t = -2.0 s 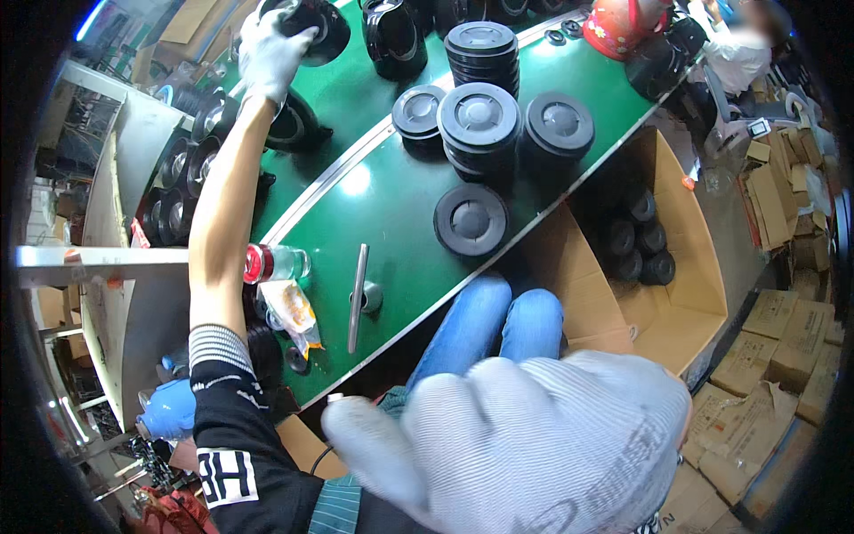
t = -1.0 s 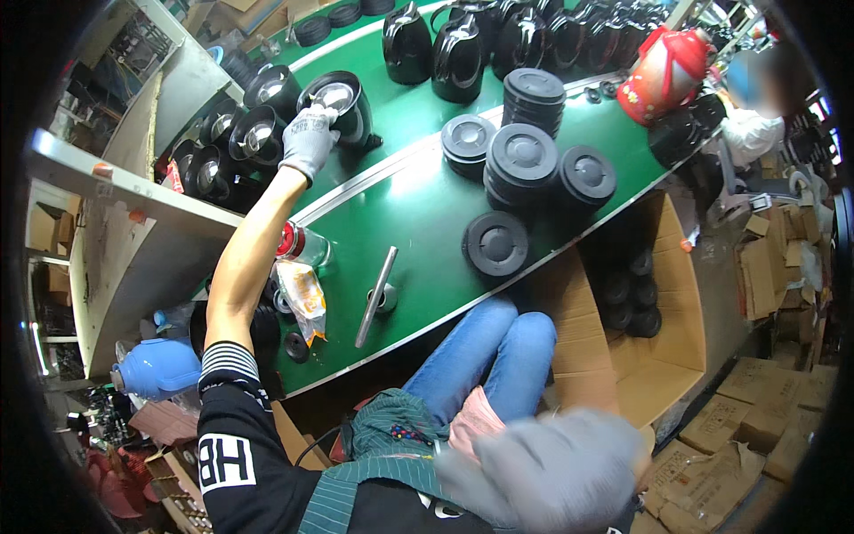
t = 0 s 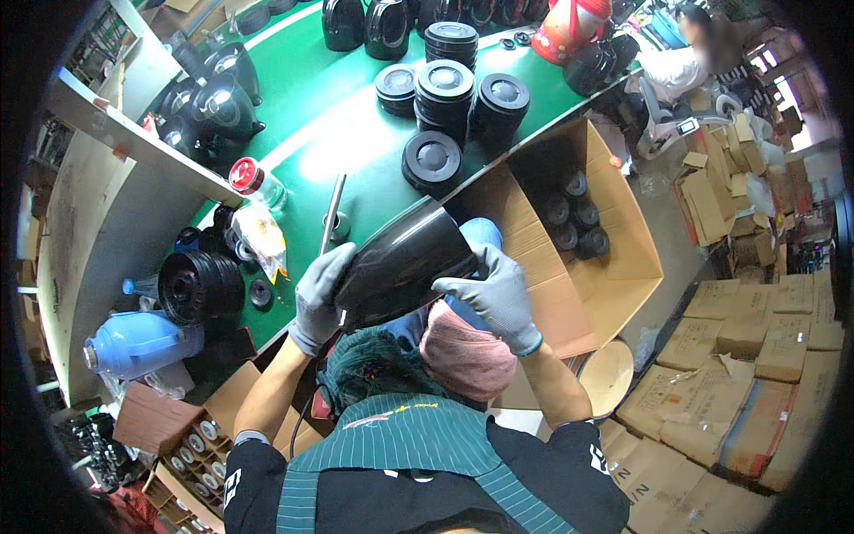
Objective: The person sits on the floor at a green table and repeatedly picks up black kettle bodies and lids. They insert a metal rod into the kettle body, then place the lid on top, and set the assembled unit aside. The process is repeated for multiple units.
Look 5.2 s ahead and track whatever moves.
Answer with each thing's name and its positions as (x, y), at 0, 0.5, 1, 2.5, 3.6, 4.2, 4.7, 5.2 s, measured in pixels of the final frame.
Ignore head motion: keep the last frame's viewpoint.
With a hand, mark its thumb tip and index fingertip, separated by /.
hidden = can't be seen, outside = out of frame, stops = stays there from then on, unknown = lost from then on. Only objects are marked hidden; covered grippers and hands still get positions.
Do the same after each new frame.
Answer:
glossy black kettle body: (404, 263) (357, 292) (403, 324) hidden (393, 314) (397, 302) (411, 311) (408, 305)
round black plastic lid: (432, 156) (430, 155) (446, 163) hidden (434, 180) (456, 300) (475, 312) (478, 310)
left hand: (353, 284)/(350, 249) (340, 316)/(341, 290) (352, 322)/(400, 311) unknown
right hand: (439, 284)/(453, 249) (423, 190)/(446, 163) (432, 182)/(462, 152) (498, 302)/(494, 305) (426, 225)/(446, 159) (443, 364)/(446, 284) (468, 380)/(474, 293) (465, 372)/(473, 290)

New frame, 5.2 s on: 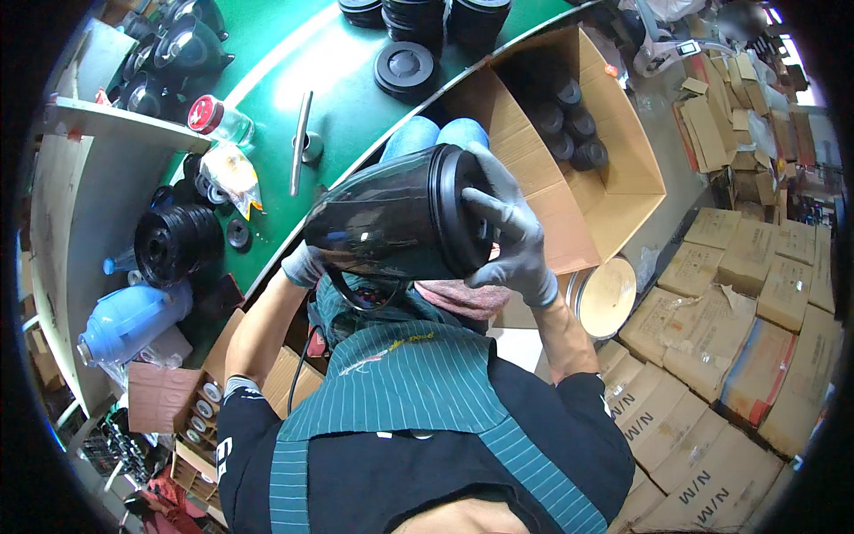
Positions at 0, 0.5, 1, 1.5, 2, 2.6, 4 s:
glossy black kettle body: (390, 218) (402, 230) (381, 209) (401, 225) (450, 232) (427, 246) (427, 246)
round black plastic lid: (466, 211) (477, 223) (477, 203) (505, 232) (468, 195) (448, 224) (426, 233)
metal T-handle wrench: (303, 144) (303, 144) (303, 144) (303, 144) (303, 144) (457, 191) (449, 222)
left hand: (351, 236)/(365, 216) (342, 218)/(360, 189) (328, 206)/(336, 173) (293, 184)/(350, 184) (372, 222)/(388, 183) (429, 204)/(453, 171) (532, 212)/(539, 218)
right hand: (457, 288)/(458, 190) (481, 195)/(452, 193) (475, 212)/(456, 152) (520, 238)/(500, 153) (462, 218)/(458, 169) (554, 163)/(499, 128) (377, 328)/(391, 317)

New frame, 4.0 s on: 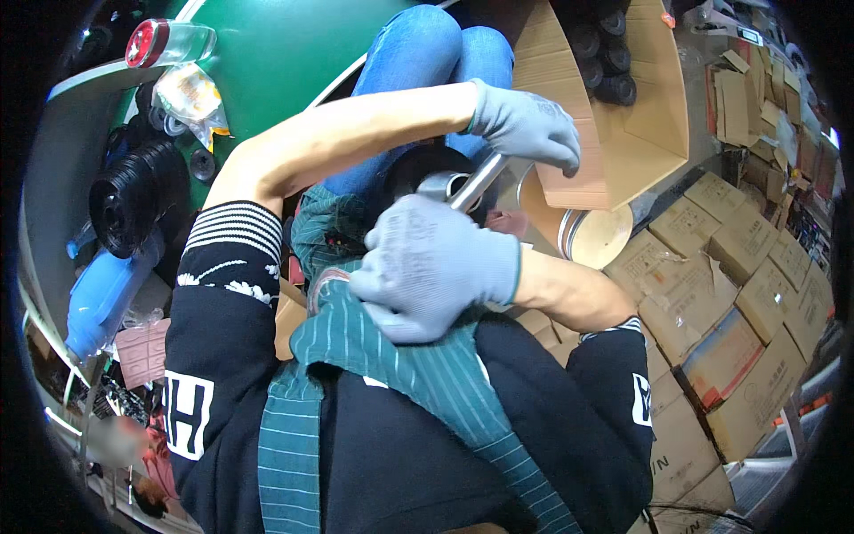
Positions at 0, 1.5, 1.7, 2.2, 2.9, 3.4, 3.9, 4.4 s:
glossy black kettle body: (430, 184) (490, 114) (417, 87) hidden hidden hidden hidden hidden
glossy black kettle body: hidden hidden hidden hidden hidden hidden (333, 109) (291, 108)
round black plastic lid: (435, 180) (585, 98) (518, 52) hidden hidden hidden hidden hidden
metal T-handle wrench: (474, 187) (299, 29) stops
left hand: (565, 170)/(568, 173) (339, 145)/(293, 94) (386, 174)/(337, 170) unknown
right hand: (371, 305)/(387, 287) (582, 170)/(589, 111) (555, 88)/(496, 48) (522, 76)/(466, 60) (513, 77)/(440, 69) (389, 20)/outside (398, 174)/(415, 128) outside

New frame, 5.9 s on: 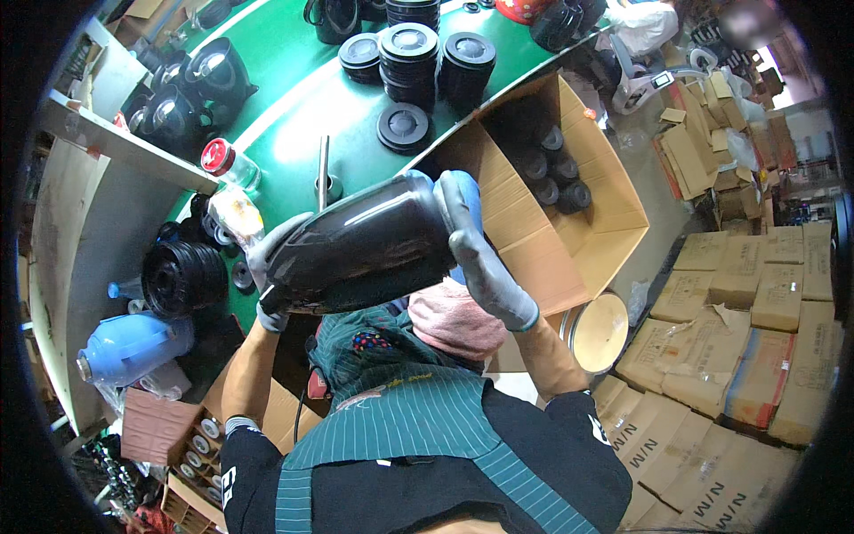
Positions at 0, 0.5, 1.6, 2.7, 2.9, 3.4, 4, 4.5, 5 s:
glossy black kettle body: (360, 247) (387, 272) (365, 258) (452, 274) (429, 276) (424, 290) stops
round black plastic lid: (438, 224) (460, 255) (453, 255) (472, 241) (452, 252) (468, 246) (468, 246) (424, 253) (412, 254)
metal T-handle wrench: (324, 180) (324, 180) (324, 180) (324, 180) (319, 180) (443, 218) (447, 247) (431, 245) (441, 256)
left hand: (306, 243)/(302, 216) (322, 267)/(334, 238) (319, 257)/(324, 233) (362, 268)/(370, 225) (323, 182)/(307, 169) (433, 244)/(443, 197) (444, 250)/(421, 187) (443, 191)/(465, 194) (519, 235)/(507, 253)
right hand: (452, 242)/(449, 177) (452, 207)/(426, 224) (420, 301)/(438, 231) (452, 269)/(444, 219) (429, 263)/(430, 203) (477, 177)/(454, 169) (479, 214)/(453, 213) (475, 336)/(482, 330) (354, 336)/(386, 328)

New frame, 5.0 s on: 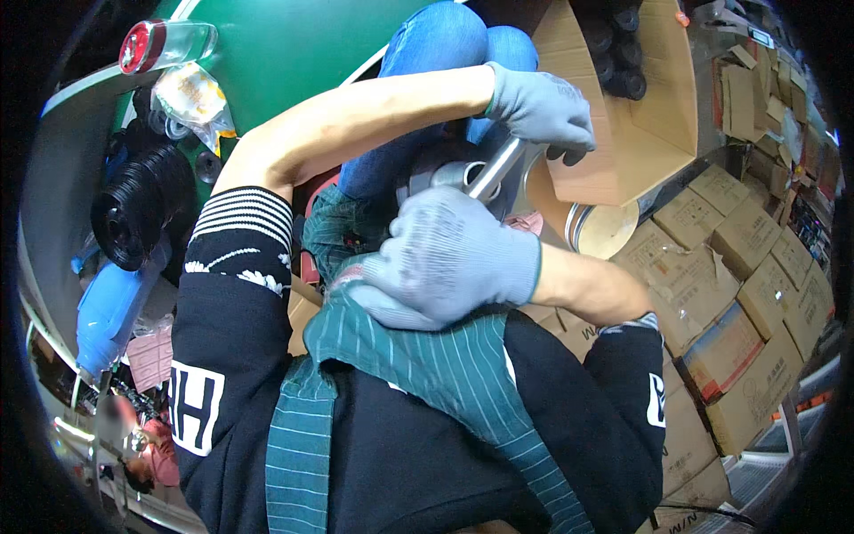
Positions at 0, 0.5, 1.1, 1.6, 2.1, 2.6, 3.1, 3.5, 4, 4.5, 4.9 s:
glossy black kettle body: (440, 187) (440, 187) (443, 199) (479, 104) (395, 42) hidden hidden hidden hidden hidden hidden
glossy black kettle body: hidden hidden hidden hidden hidden hidden hidden hidden (361, 151) (369, 115) (293, 112)
round black plastic lid: (451, 180) (476, 212) (480, 210) (601, 117) hidden hidden hidden hidden hidden hidden hidden
metal T-handle wrench: (490, 176) (437, 15) (273, 28) (283, 30) stops
left hand: (588, 152)/(563, 160) outside (282, 57)/(281, 73) (393, 206)/(376, 181) (357, 87)/(351, 5) unknown
right hand: (364, 303)/(404, 275) (610, 263)/(618, 194) (442, 235)/(487, 158) (600, 137)/(543, 86) (480, 67)/(402, 85) (482, 82)/(399, 103) (472, 78)/(400, 92) (428, 72)/(419, 7) (417, 187)/(404, 162) (453, 139)/(462, 98) (381, 84)/(380, 88)

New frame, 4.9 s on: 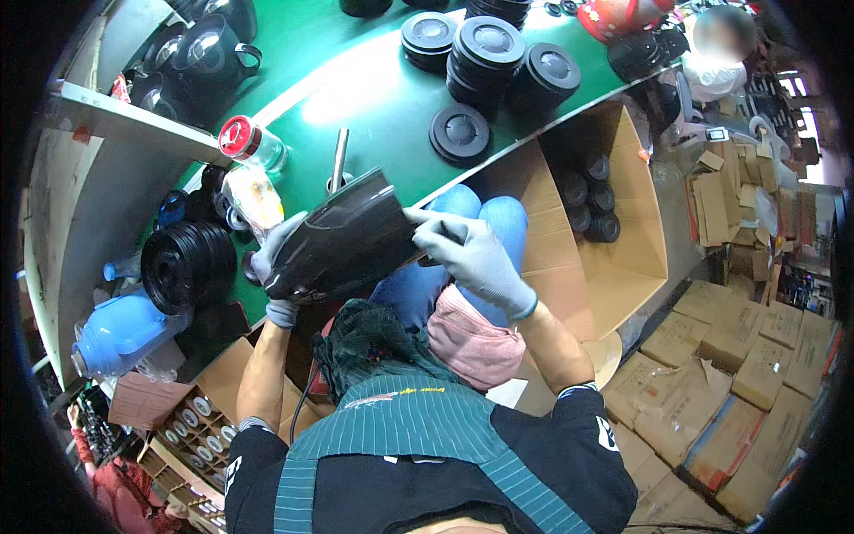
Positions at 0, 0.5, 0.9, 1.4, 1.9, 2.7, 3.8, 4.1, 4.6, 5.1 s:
glossy black kettle body: (343, 243) (331, 244) (379, 269) (404, 291) (402, 319) (404, 313) (431, 333) (484, 315) (481, 331) (506, 334)
round black plastic lid: (459, 132) (452, 134) (457, 275) (503, 302) (501, 336) (498, 311) (533, 357) (554, 286) (491, 309) (514, 317)
metal T-handle wrench: (339, 171) (339, 171) (339, 171) (339, 171) (339, 171) (339, 171) (339, 171) (339, 171) (360, 172) (524, 265)
left hand: (304, 247)/(299, 222) (322, 263)/(321, 237) (346, 268)/(353, 240) (344, 272)/(354, 246) (340, 289)/(346, 258) (350, 287)/(358, 251) (374, 288)/(378, 253) (418, 298)/(432, 272) (361, 187)/(353, 157) (523, 342)/(539, 273)
right hand: (416, 238)/(412, 240) (436, 152)/(469, 112) (433, 339)/(452, 238) (477, 336)/(484, 258) (514, 372)/(512, 247) (519, 301)/(492, 258) (536, 365)/(532, 274) (558, 280)/(534, 246) (520, 306)/(507, 240) (519, 225)/(502, 200)

